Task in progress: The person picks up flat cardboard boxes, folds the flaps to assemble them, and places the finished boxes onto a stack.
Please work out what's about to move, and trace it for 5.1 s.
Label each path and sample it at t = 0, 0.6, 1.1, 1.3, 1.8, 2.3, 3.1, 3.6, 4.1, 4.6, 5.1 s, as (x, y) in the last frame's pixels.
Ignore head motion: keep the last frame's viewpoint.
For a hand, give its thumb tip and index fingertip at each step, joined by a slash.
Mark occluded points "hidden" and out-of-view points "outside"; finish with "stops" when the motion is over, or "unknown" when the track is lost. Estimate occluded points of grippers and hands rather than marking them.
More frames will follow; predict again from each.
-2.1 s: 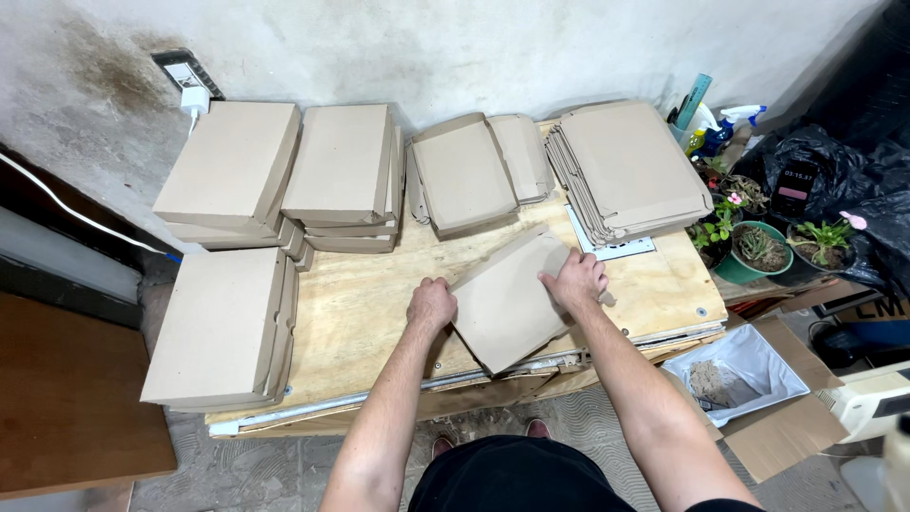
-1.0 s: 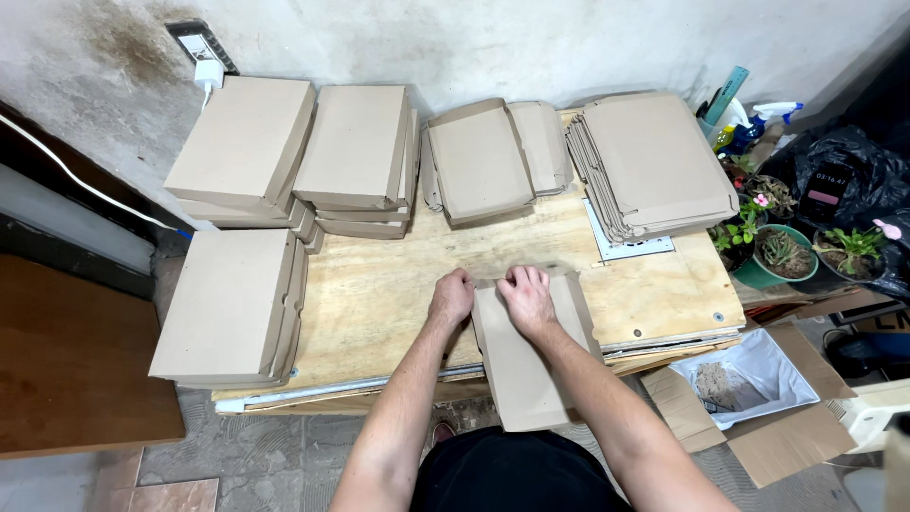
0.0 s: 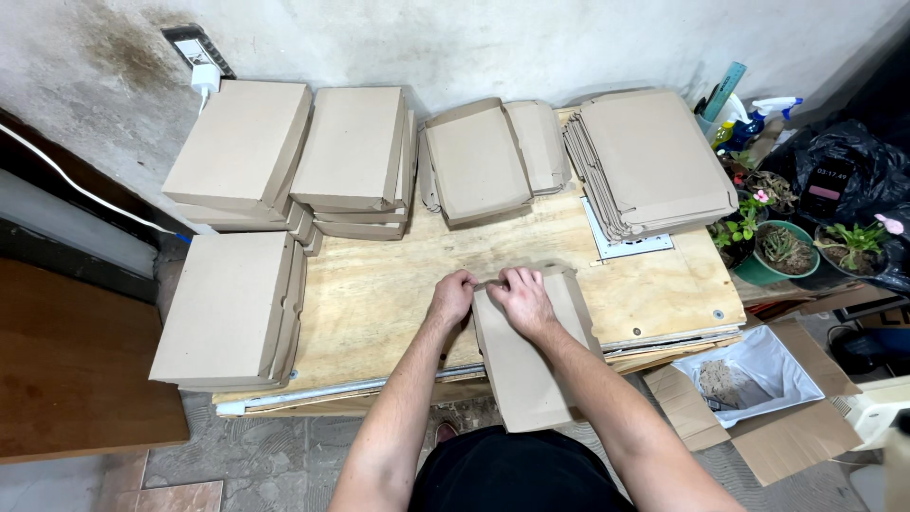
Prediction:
brown cardboard box base: (535, 353) (536, 351) (533, 351) (541, 327) (547, 319) (551, 320) (555, 320) (546, 317) (502, 293) (513, 285) (514, 283)
left hand: (470, 282)/(476, 281) (477, 283)/(484, 279) (476, 291)/(481, 287) (468, 288)/(469, 290) (475, 290)/(472, 281) (469, 290)/(472, 280) (477, 285)/(483, 278) (467, 282)/(472, 276) (437, 260)/(441, 254) (454, 238)/(454, 233) (444, 236)/(447, 232)
right hand: (500, 290)/(491, 290) (498, 288)/(502, 288) (508, 282)/(509, 280) (542, 272)/(543, 260) (521, 278)/(514, 273) (494, 301)/(487, 287) (496, 297)/(497, 293) (506, 289)/(502, 280) (540, 255)/(541, 243) (535, 202)/(544, 201) (544, 177)/(549, 177)

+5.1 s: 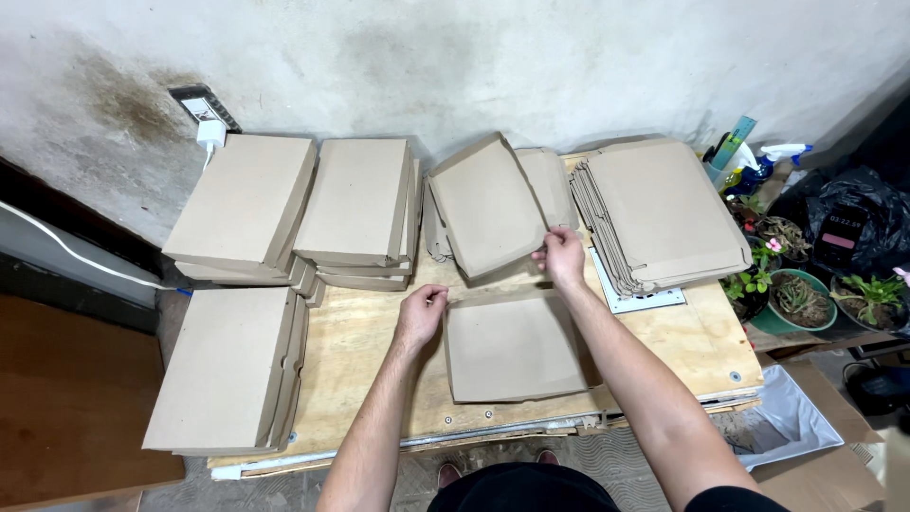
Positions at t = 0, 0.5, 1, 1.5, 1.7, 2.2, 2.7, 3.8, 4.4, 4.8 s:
brown cardboard box lid: (488, 208) (521, 233) (524, 277) (514, 299) (514, 302) (517, 312) (520, 321) (525, 316) stops
left hand: (445, 296)/(448, 291) (429, 247)/(411, 233) (439, 280)/(434, 255) (435, 309)/(428, 289) (436, 314)/(427, 294) (441, 328)/(436, 305) (464, 368)/(450, 334) (470, 372)/(463, 350) (456, 358)/(456, 352) (520, 358)/(513, 332)
right hand: (546, 237)/(551, 234) (618, 246)/(612, 227) (622, 281)/(610, 257) (608, 295)/(597, 272) (603, 299)/(593, 277) (588, 326)/(592, 300) (585, 351)/(596, 325) (602, 337)/(610, 328) (592, 348)/(603, 333) (592, 350)/(602, 335)

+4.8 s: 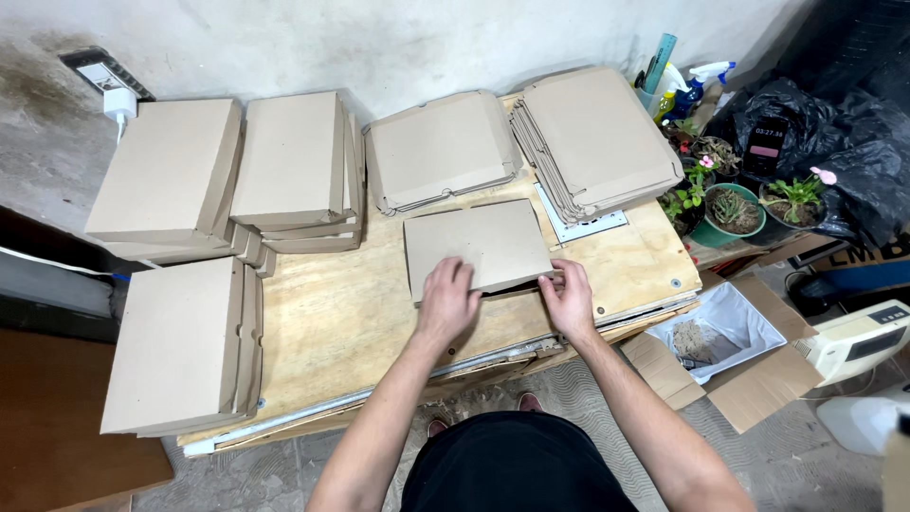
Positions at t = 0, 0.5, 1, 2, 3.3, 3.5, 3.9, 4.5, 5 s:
brown cardboard box lid: (476, 249) (473, 251) (469, 250) (473, 244) (305, 308) (226, 341) (170, 345) (185, 333) (166, 331)
left hand: (477, 294)/(467, 270) (519, 283)/(543, 259) (524, 285)/(540, 269) (408, 286)/(401, 253) (213, 378)/(182, 364) (135, 441)/(100, 445) (135, 440)/(78, 464) (181, 408)/(120, 436) (265, 342)/(261, 331)
right hand: (544, 277)/(552, 262) (552, 267)/(550, 262) (544, 274)/(543, 270) (545, 274)/(546, 237) (359, 259)/(362, 253) (283, 304)/(286, 279) (209, 305)/(218, 271) (205, 308)/(212, 265) (276, 295)/(274, 298)

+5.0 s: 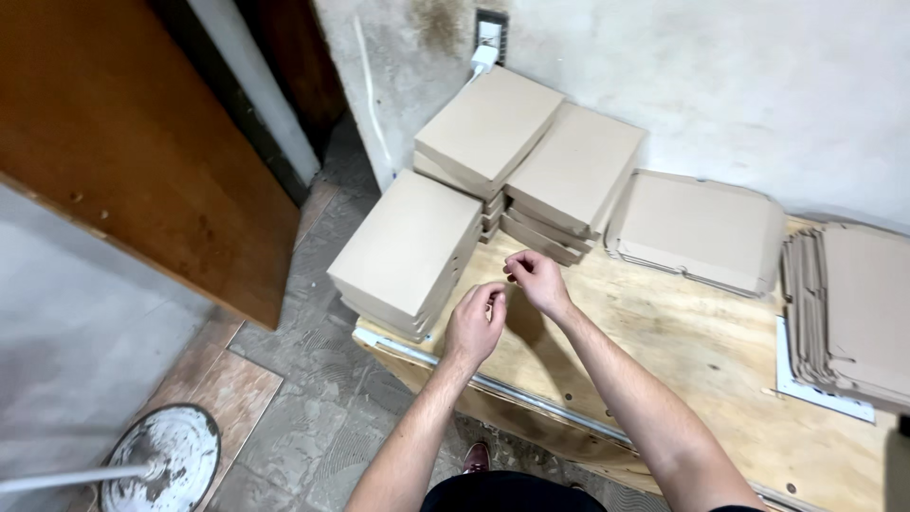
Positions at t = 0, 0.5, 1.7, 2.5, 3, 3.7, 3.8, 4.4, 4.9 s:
brown cardboard box blank: (870, 306) (870, 306) (850, 304) (818, 301) (826, 300) (679, 312) (660, 319) (620, 381) (590, 379)
left hand: (500, 294)/(501, 283) (668, 340)/(670, 333) (860, 376)/(849, 361) (804, 356)/(800, 344) (833, 357)/(811, 335) (710, 301)/(709, 278) (683, 297)/(688, 282) (655, 331)/(651, 323) (683, 340)/(681, 334)
right hand: (508, 260)/(504, 262) (708, 319)/(701, 317) (895, 406)/(885, 399) outside outside (762, 350)/(759, 345) (751, 337)/(749, 333) (724, 357)/(736, 337) (715, 360)/(717, 352)

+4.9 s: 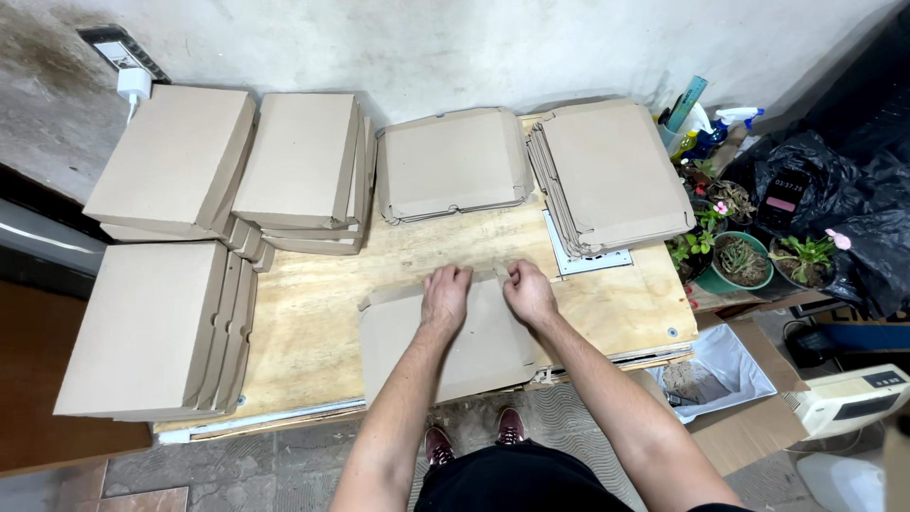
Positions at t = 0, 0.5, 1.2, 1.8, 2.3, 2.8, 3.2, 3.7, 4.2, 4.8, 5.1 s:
brown cardboard box blank: (448, 336) (454, 341) (450, 339) (448, 340) (464, 330) (462, 365) (462, 376) stops
left hand: (469, 282)/(470, 274) (478, 286)/(484, 278) (478, 285)/(487, 278) (472, 286)/(485, 275) (411, 289)/(392, 267) (423, 297)/(427, 281) (456, 304)/(466, 295) (452, 296)/(461, 291) stops
right hand: (508, 281)/(509, 271) (510, 283)/(508, 272) (503, 285)/(495, 276) (503, 287)/(501, 278) (521, 296)/(532, 286) (479, 322)/(491, 322) (483, 299)/(489, 287) (490, 282)/(487, 281) (491, 280)/(489, 279) (489, 282)/(486, 280) (478, 286)/(474, 283)

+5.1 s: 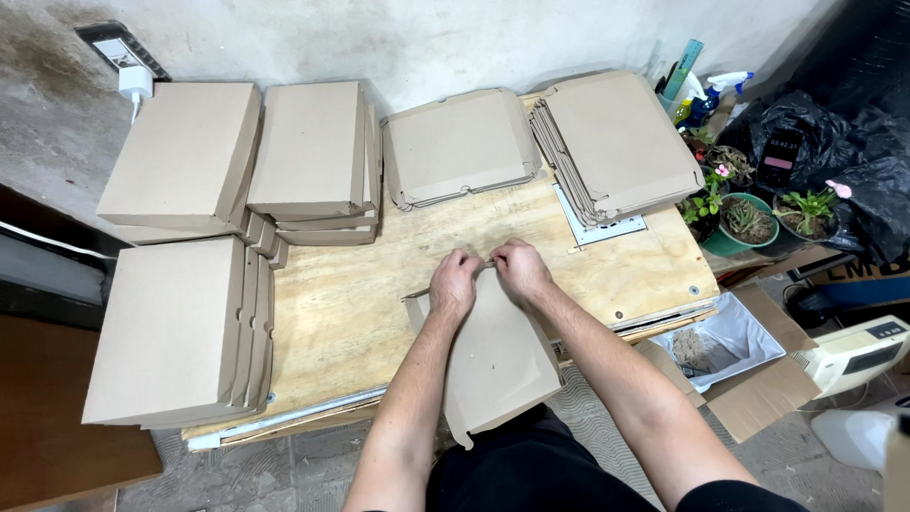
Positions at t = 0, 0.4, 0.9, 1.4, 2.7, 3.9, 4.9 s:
brown cardboard box blank: (488, 347) (487, 350) (483, 324) (468, 321) (468, 323) (487, 313) (486, 341)
left hand: (471, 272)/(482, 267) (472, 268)/(481, 262) (442, 267)/(421, 248) (467, 262)/(471, 263) (489, 272)/(495, 265) (466, 267)/(464, 246) (480, 271)/(484, 266)
right hand: (498, 258)/(493, 257) (493, 266)/(492, 261) (528, 261)/(538, 257) (529, 290)/(545, 298) (518, 259)/(509, 252) (520, 263)/(522, 261) (502, 257)/(499, 242)

